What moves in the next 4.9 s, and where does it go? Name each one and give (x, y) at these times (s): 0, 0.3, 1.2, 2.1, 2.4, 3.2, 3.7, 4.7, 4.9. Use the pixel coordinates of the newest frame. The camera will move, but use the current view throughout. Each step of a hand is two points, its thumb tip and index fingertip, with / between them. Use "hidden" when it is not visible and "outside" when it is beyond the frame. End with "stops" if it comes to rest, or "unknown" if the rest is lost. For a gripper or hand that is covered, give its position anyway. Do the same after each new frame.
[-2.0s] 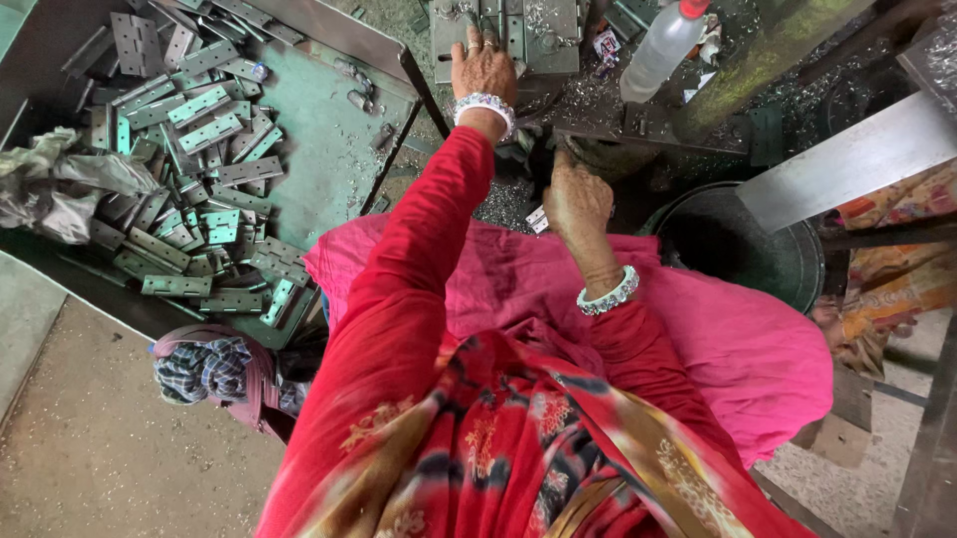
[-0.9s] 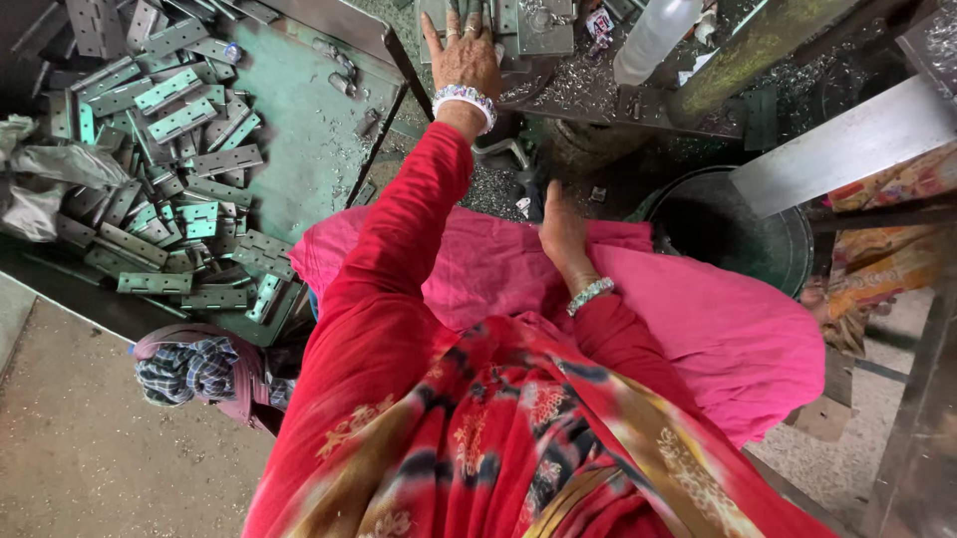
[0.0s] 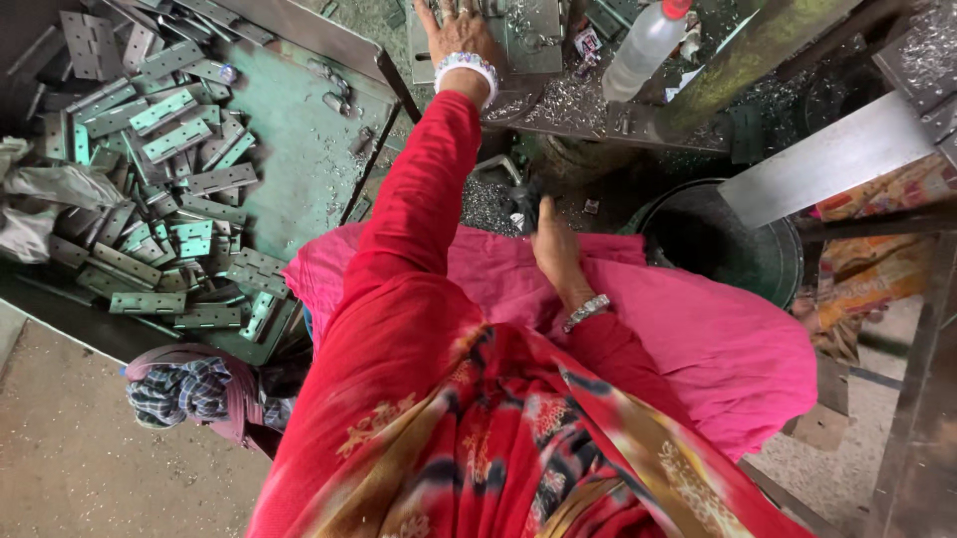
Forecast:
steel hinge: (476, 7) (476, 2) (489, 64) (471, 36) (475, 39) hidden hidden hidden hidden
steel hinge: hidden hidden hidden hidden hidden hidden hidden (284, 201) (341, 166)
left hand: (484, 39)/(477, 6) (496, 61)/(474, 41) (502, 94)/(478, 72) (497, 59)/(478, 31) (483, 69)/(475, 60) (484, 56)/(484, 41) (225, 189)/(205, 164) (287, 209)/(269, 192) (352, 153)/(341, 126)
right hand: (541, 220)/(550, 192) (545, 215)/(549, 193) (545, 231)/(554, 198) (539, 234)/(551, 195) (535, 222)/(552, 196) (527, 233)/(551, 193) (532, 240)/(551, 201) (531, 233)/(556, 193) (525, 221)/(557, 181)

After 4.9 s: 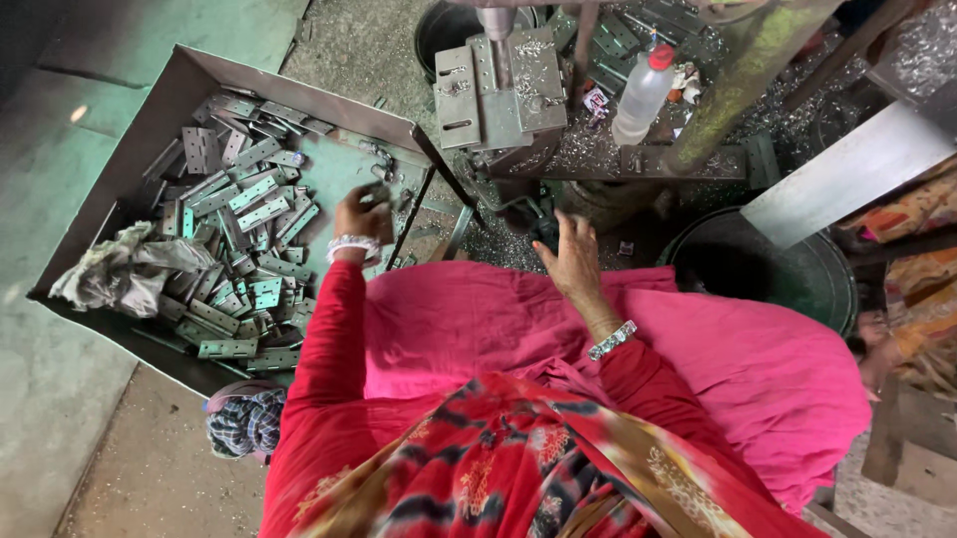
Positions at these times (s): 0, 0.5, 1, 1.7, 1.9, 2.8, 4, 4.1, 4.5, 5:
cloth-wrapped machine lever: (547, 227) (547, 227) (547, 227) (549, 217) (549, 225) (560, 238) (545, 219) (543, 221) (545, 201) (548, 209)
steel hinge: (378, 214) (546, 196) (487, 138) (485, 100) (480, 99) (492, 96) (492, 75) (490, 80) (486, 96) (488, 97)
left hand: (387, 202)/(378, 181) (558, 203)/(543, 184) (488, 142)/(480, 130) (501, 116)/(486, 103) (504, 132)/(494, 116) (502, 112)/(497, 91) (494, 102)/(494, 82) (494, 107)/(494, 88) (512, 125)/(493, 118) (498, 120)/(493, 115)
right hand: (535, 243)/(560, 205) (551, 222)/(556, 200) (538, 236)/(563, 193) (559, 249)/(571, 219) (556, 254)/(576, 224) (553, 255)/(575, 225) (543, 249)/(564, 221) (543, 250)/(565, 220) (558, 228)/(569, 204) (561, 244)/(577, 222)

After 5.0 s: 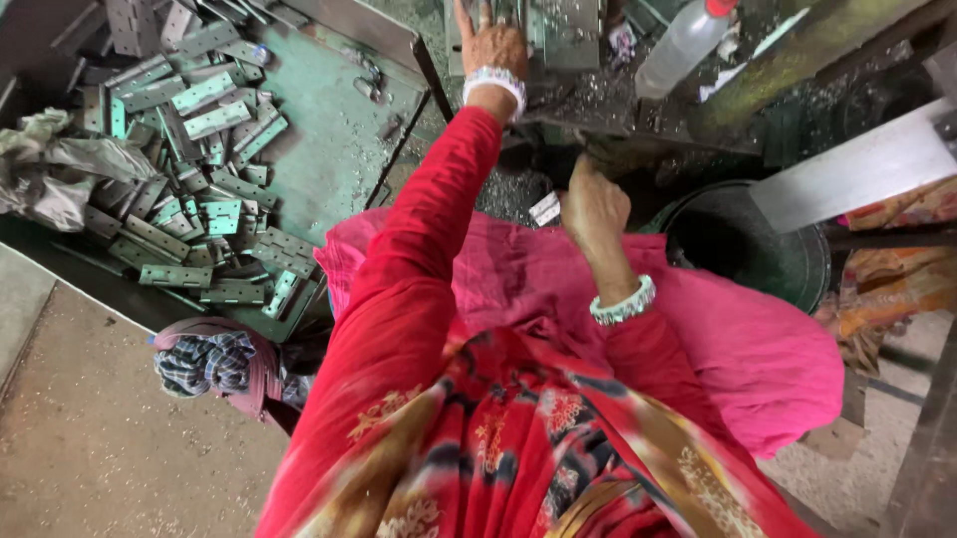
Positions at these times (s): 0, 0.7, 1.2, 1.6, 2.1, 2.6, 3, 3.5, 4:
cloth-wrapped machine lever: (556, 164) (562, 184) (545, 178) (545, 178) (547, 177) (548, 175) (550, 176) (554, 187) (563, 169)
steel hinge: (284, 251) (284, 251) (284, 251) (268, 249) (245, 245) (311, 163) (505, 52) (499, 22) hidden
left hand: (515, 46)/(509, 37) (511, 25)/(507, 2) (509, 51)/(498, 14) (307, 186)/(300, 181) (294, 237)/(223, 240) (316, 148)/(293, 142) (524, 71)/(526, 34) (522, 41)/(510, 16) unknown
right hand: (563, 205)/(585, 182) (553, 211)/(581, 183) (547, 212)/(575, 182) (548, 216)/(572, 191) (544, 215)/(570, 189) (547, 208)/(575, 180) (546, 206)/(572, 177) (548, 210)/(578, 176) (549, 197)/(581, 168)

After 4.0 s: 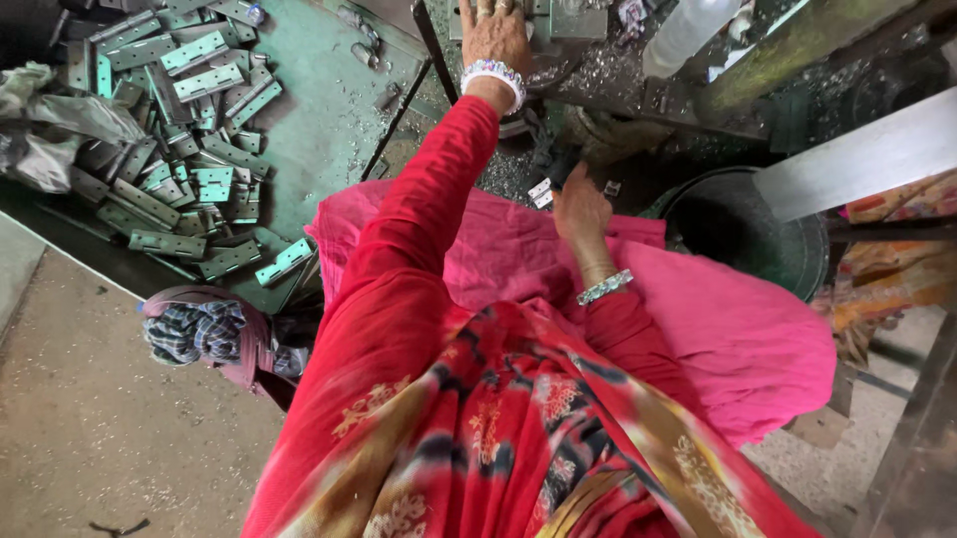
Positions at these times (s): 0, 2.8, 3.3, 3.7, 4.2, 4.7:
cloth-wrapped machine lever: (562, 164) (546, 159) (551, 147) (549, 154) (553, 143) (548, 137)
steel hinge: hidden hidden (533, 13) outside outside outside
right hand: (548, 193)/(581, 164) (542, 194)/(570, 175) (551, 180)/(573, 161) (543, 189)/(570, 170) (556, 175)/(576, 155) (550, 179)/(576, 158)

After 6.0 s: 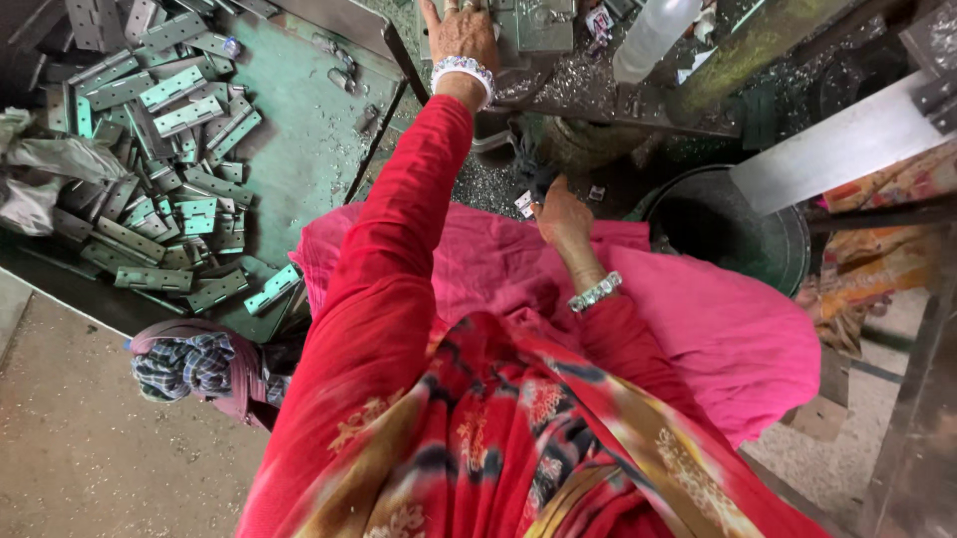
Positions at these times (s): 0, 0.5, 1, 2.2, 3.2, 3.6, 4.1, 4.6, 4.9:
steel hinge: hidden hidden hidden (272, 229) (545, 160) (535, 161) (551, 132) (527, 144) (521, 158)
left hand: (488, 41)/(484, 16) (486, 63)/(483, 30) (240, 235)/(195, 231) (274, 213)/(255, 206) (536, 152)/(529, 147) (539, 173)/(534, 155) (496, 173)/(495, 164) (535, 163)/(527, 149) (515, 169)/(510, 156)
right hand: (538, 209)/(567, 186) (532, 221)/(559, 198) (528, 215)/(557, 193) (538, 203)/(573, 156) (551, 193)/(555, 158) (538, 201)/(540, 162) (541, 144)/(567, 111) (532, 194)/(529, 163) (528, 195)/(532, 164)

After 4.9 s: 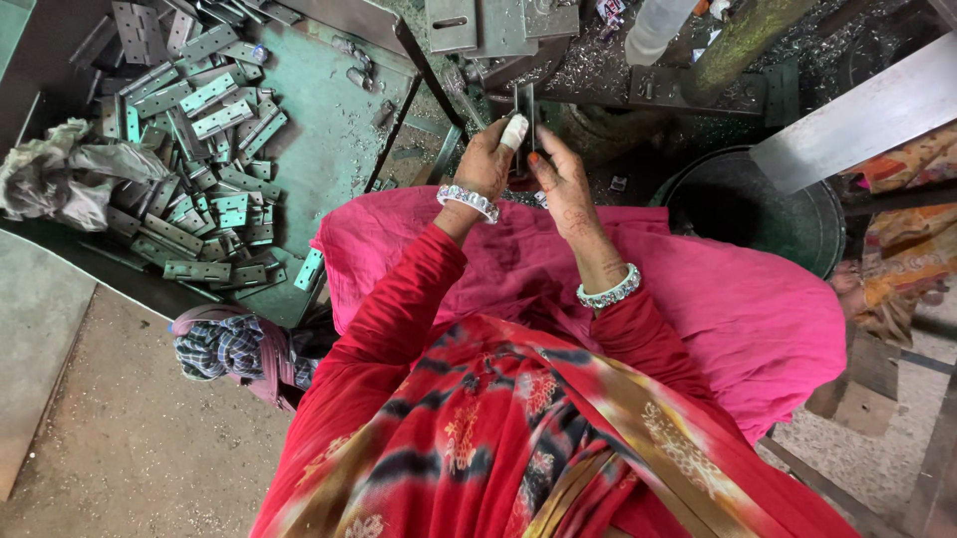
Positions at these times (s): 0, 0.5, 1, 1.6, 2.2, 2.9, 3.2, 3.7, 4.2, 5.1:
cloth-wrapped machine lever: hidden hidden (541, 147) (543, 134) (543, 116) (548, 104) (538, 112) (531, 113) (533, 106) (550, 129)
steel hinge: (523, 117) (523, 96) (496, 23) outside outside outside outside outside outside outside
left hand: (518, 127)/(514, 116) (503, 81)/(499, 76) (513, 63)/(497, 52) (502, 9)/outside outside outside outside (512, 45)/(491, 22) outside (509, 10)/outside
right hand: (530, 151)/(535, 123) (550, 145)/(581, 101) (544, 179)/(568, 118) (550, 157)/(572, 104) (546, 153)/(568, 108) (546, 153)/(566, 103) (543, 151)/(564, 109) (554, 152)/(557, 121) (552, 139)/(555, 106) (545, 165)/(570, 123)

